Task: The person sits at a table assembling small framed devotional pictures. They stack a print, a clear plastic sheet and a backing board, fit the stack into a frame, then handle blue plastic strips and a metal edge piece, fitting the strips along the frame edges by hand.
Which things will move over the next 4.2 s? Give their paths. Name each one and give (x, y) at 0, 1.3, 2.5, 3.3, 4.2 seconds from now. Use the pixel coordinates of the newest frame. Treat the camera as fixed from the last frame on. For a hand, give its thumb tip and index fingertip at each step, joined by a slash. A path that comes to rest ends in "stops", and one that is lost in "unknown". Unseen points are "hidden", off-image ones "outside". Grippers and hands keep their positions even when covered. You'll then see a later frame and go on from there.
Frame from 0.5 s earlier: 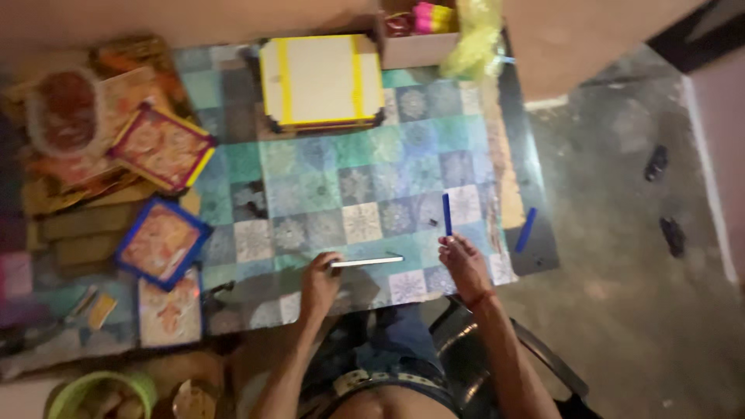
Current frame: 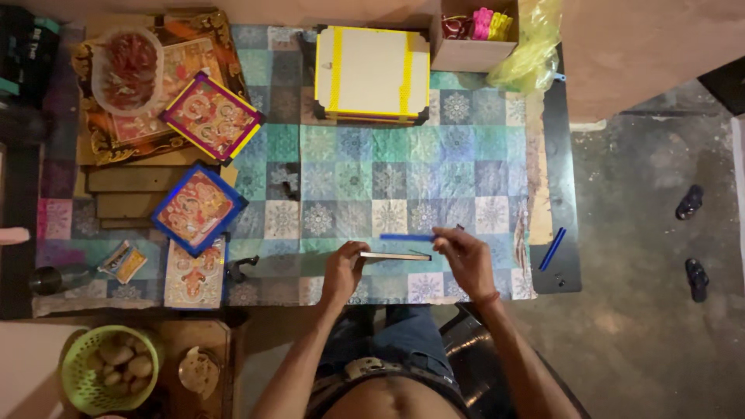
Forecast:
blue plastic strip: (409, 237) (391, 255) (386, 253) (387, 250) (396, 250)
right hand: (438, 241)/(436, 231) (414, 263)/(415, 252) (413, 259)/(414, 252) (417, 258)/(412, 250) (425, 259)/(430, 238)

